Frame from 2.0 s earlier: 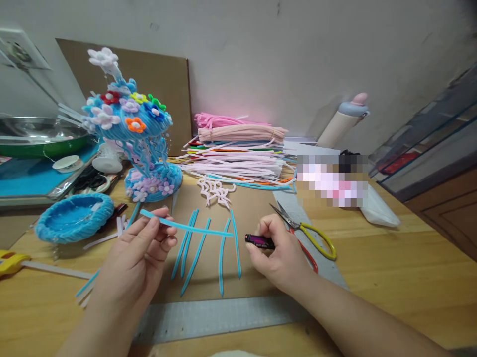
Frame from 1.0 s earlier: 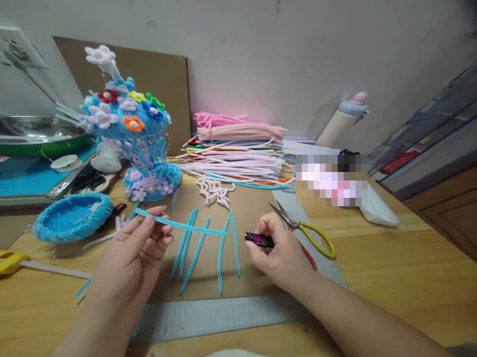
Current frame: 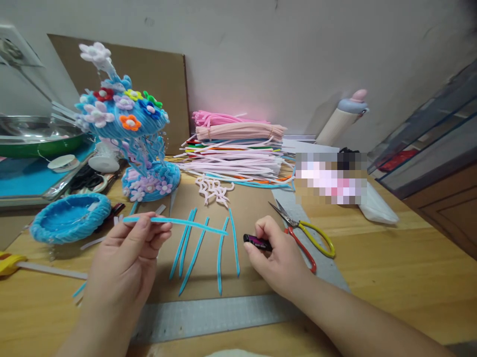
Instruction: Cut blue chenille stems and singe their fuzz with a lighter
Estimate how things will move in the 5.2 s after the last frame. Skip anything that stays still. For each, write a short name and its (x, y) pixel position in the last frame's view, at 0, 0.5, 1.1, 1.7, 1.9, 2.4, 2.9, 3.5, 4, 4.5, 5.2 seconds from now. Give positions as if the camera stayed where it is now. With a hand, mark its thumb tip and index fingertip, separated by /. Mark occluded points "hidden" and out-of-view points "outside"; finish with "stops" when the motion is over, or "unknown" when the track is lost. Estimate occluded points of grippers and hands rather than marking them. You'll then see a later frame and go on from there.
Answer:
black and purple lighter: (258, 242) (257, 242) (259, 243) (257, 236) (261, 228) (253, 243) (254, 246) (270, 217) (291, 210) (290, 212) (278, 199)
short blue chenille stem: (174, 221) (175, 221) (176, 221) (174, 221) (191, 225) (179, 218) (180, 219) (197, 225) (252, 241) (255, 253) (255, 253)
left hand: (152, 217)/(150, 216) (153, 217)/(152, 216) (153, 216)/(151, 216) (151, 216)/(151, 214) (166, 215)/(166, 216) (158, 214)/(158, 215) (160, 214)/(159, 215) (180, 210)/(178, 216) (260, 214)/(257, 219) (231, 219)/(227, 217) (173, 226)/(172, 223)
right hand: (248, 245)/(259, 244) (248, 245)/(259, 243) (249, 245)/(260, 244) (254, 232)/(262, 236) (259, 224)/(264, 230) (240, 244)/(253, 241) (243, 247)/(257, 242) (269, 212)/(271, 219) (290, 199)/(288, 206) (288, 197)/(285, 208) (270, 203)/(273, 196)

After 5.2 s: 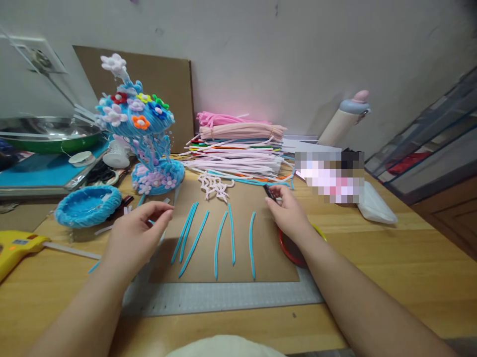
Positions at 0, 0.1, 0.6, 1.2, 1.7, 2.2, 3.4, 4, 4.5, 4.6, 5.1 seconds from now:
black and purple lighter: (271, 193) (266, 197) (264, 200) (261, 197) (266, 201) (270, 197) stops
short blue chenille stem: (251, 245) (251, 245) (251, 245) (251, 245) (251, 245) (251, 245) (230, 249) hidden hidden hidden hidden
short blue chenille stem: (183, 234) (183, 234) (183, 234) (183, 234) (183, 234) (183, 234) (194, 234) (179, 230) (190, 259) (194, 266) (181, 278)
bunch of short blue chenille stems: (208, 240) (208, 240) (208, 240) (208, 240) (208, 240) (208, 240) (215, 243) (213, 241) (240, 214) stops
left hand: (174, 214)/(174, 213) (166, 210)/(167, 206) (174, 213)/(174, 209) (185, 217)/(185, 218) (184, 221)/(184, 221) (182, 228)/(185, 226) (193, 237)/(191, 243) (179, 234)/(177, 241) (187, 260)/(186, 267) (190, 265)/(190, 272) (127, 305)/(132, 299)
right hand: (265, 198)/(268, 192) (263, 201)/(263, 195) (262, 202)/(262, 196) (261, 194)/(263, 189) (268, 204)/(265, 200) (272, 202)/(272, 202) (229, 242)/(223, 251) (217, 242)/(201, 244) (228, 230)/(219, 228) (211, 258)/(207, 256) (198, 277)/(192, 282)

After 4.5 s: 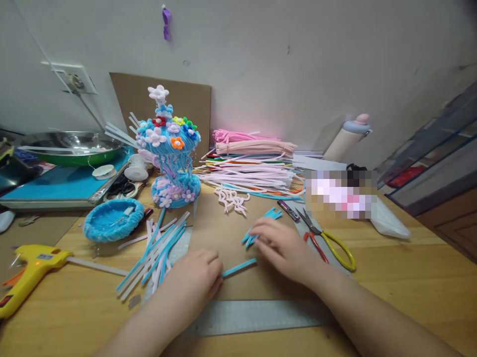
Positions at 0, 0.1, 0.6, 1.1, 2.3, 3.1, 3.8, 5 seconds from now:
short blue chenille stem: (226, 274) (232, 281) (216, 293) (178, 330) (162, 339) (161, 340) (155, 344) (273, 297)
left hand: (219, 274)/(218, 282) (222, 281)/(221, 287) (166, 323)/(171, 316) outside outside/(145, 345) outside/(145, 343) outside/(145, 345) (241, 280)/(254, 276)
right hand: (259, 244)/(248, 241) (245, 273)/(239, 271) (230, 293)/(223, 298) (199, 334)/(184, 343) (190, 337)/(176, 349) (191, 337)/(176, 349) (168, 335)/(166, 341) (252, 285)/(255, 291)

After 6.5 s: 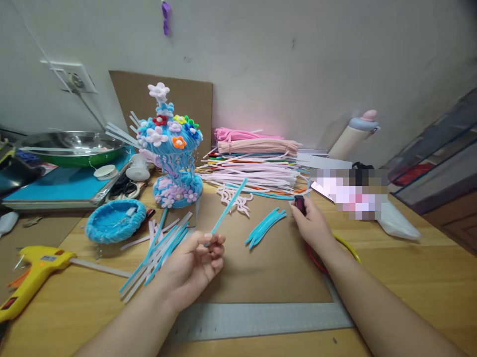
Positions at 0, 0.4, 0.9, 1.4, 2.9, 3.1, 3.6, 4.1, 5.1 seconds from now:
black and purple lighter: (300, 206) (266, 254) (259, 244) (264, 248) stops
short blue chenille stem: (226, 211) (258, 244) (217, 307) (176, 328) (160, 339) stops
left hand: (215, 237)/(219, 239) (228, 255)/(228, 257) (177, 319)/(183, 323) outside outside/(148, 339) stops
right hand: (292, 207)/(290, 205) (253, 260)/(250, 253) (260, 256)/(246, 243) (188, 335)/(182, 348) (173, 340)/outside (173, 342)/outside (183, 342)/(171, 356) (182, 339)/(178, 356) (182, 340)/(174, 356)

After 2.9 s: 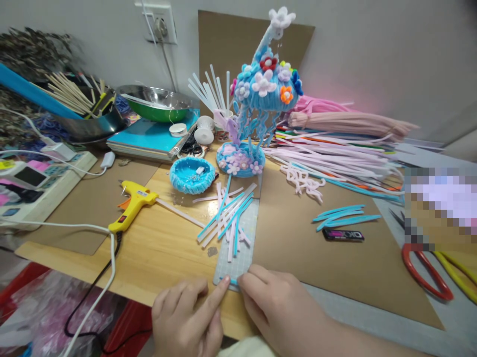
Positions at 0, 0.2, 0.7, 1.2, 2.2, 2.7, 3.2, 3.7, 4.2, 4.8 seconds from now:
short blue chenille stem: (236, 283) (236, 283) (240, 285) (240, 285) (238, 284) (239, 285) (238, 284) (248, 283) (239, 283) (238, 283)
right hand: (249, 289)/(248, 303) (249, 290)/(248, 303) (260, 294)/(249, 301) (259, 291)/(255, 304) (259, 292)/(250, 301) (259, 290)/(250, 299) (259, 293)/(246, 297) (255, 286)/(249, 290) (255, 289)/(248, 296) (256, 290)/(244, 294)

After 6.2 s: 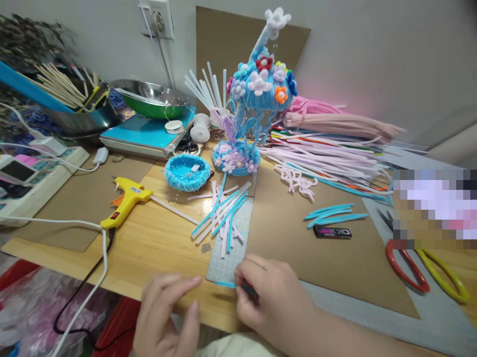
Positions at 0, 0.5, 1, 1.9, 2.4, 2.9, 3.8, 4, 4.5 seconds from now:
black and purple lighter: (332, 232) (332, 232) (332, 232) (364, 225) (366, 231) (328, 231) (341, 235) (329, 236) (337, 238)
short blue chenille stem: (238, 287) (325, 265) (348, 237) (339, 214) (350, 224) (336, 210) (339, 218) stops
left hand: (193, 296)/(205, 282) (322, 265)/(330, 265) (321, 234)/(325, 238) (311, 222)/(311, 225) (313, 227)/(320, 233) (305, 219)/(308, 224) (309, 224)/(313, 229) stops
right hand: (250, 286)/(242, 290) (347, 265)/(340, 272) (383, 242)/(379, 228) (351, 226)/(339, 221) (359, 227)/(335, 216) (334, 231)/(319, 240) (343, 229)/(333, 240) (332, 233)/(327, 245) (344, 234)/(327, 245)

